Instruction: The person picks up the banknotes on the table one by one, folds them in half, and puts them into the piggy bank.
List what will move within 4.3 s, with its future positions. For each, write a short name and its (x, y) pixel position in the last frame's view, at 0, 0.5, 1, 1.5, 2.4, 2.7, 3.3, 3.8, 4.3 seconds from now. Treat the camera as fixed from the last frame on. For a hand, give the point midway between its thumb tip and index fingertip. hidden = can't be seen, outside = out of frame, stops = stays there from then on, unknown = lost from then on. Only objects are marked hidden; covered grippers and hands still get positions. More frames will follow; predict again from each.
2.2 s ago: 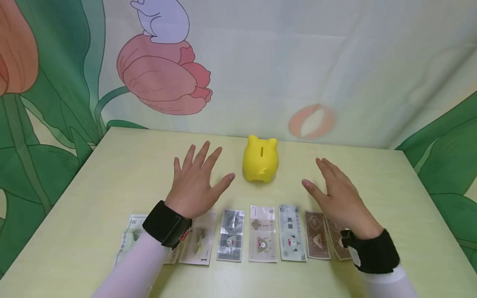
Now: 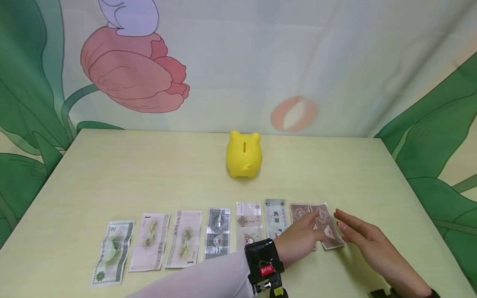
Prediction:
brown banknote: (326, 226) (328, 228) (333, 229) (331, 231) (313, 231) (300, 224) (272, 213) (256, 206) (251, 204)
left hand: (310, 214) (310, 212) (315, 216) (311, 214) (290, 207) (272, 207) (251, 205) (239, 199) (235, 197)
right hand: (320, 208) (322, 210) (324, 211) (325, 212) (306, 213) (292, 208) (270, 199) (255, 193) (252, 191)

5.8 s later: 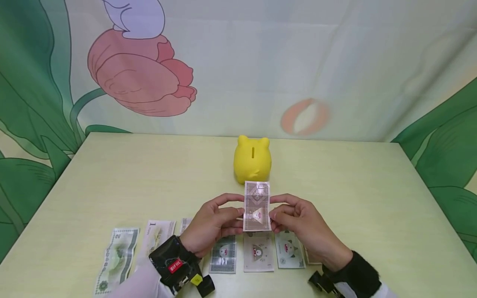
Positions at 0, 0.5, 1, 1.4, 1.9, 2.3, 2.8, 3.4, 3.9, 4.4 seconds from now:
brown banknote: (257, 207) (257, 220) (257, 219) (258, 219) (261, 214) stops

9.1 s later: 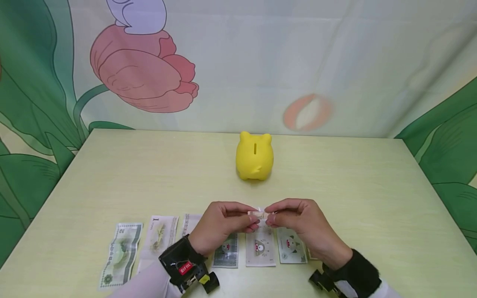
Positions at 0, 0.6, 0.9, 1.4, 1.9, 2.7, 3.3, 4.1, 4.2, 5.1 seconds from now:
brown banknote: (261, 216) (261, 217) (262, 218) (262, 215) (262, 214) (263, 215) (274, 182) (287, 150) (287, 150) (284, 159)
yellow piggy bank: (255, 156) (255, 156) (255, 156) (255, 156) (255, 156) (255, 156) (255, 156) (255, 157) (256, 157) (254, 166)
left hand: (250, 208) (249, 210) (250, 211) (249, 208) (247, 207) (248, 207) (237, 177) (246, 145) (247, 145) (247, 158)
right hand: (258, 206) (258, 209) (258, 210) (260, 207) (261, 206) (261, 206) (272, 182) (278, 157) (278, 157) (279, 162)

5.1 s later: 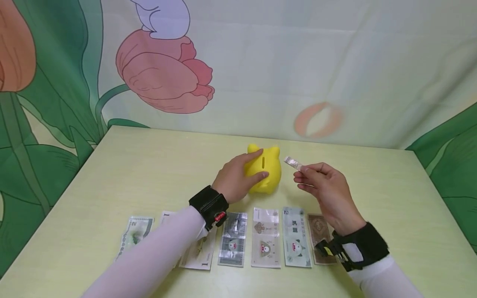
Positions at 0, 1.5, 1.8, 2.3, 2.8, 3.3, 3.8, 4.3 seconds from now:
brown banknote: (294, 163) (264, 166) hidden hidden hidden hidden hidden hidden
right hand: (288, 166) (262, 162) (256, 164) stops

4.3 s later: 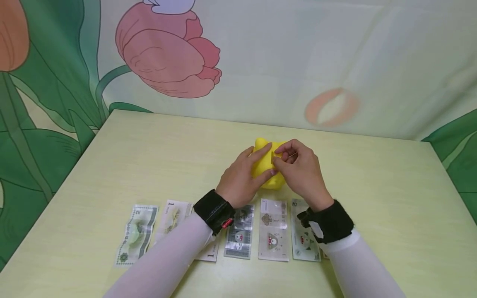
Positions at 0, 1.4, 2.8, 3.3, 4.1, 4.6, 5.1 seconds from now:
green and white banknote: (137, 234) (137, 234) (137, 234) (135, 236) (143, 221) (213, 223) (255, 213)
left hand: (264, 157) (189, 179) (129, 206) (131, 210) (133, 200) (198, 203) (238, 197)
right hand: (267, 156) (210, 189) (147, 234) (147, 235) (185, 221) (225, 205) (257, 197)

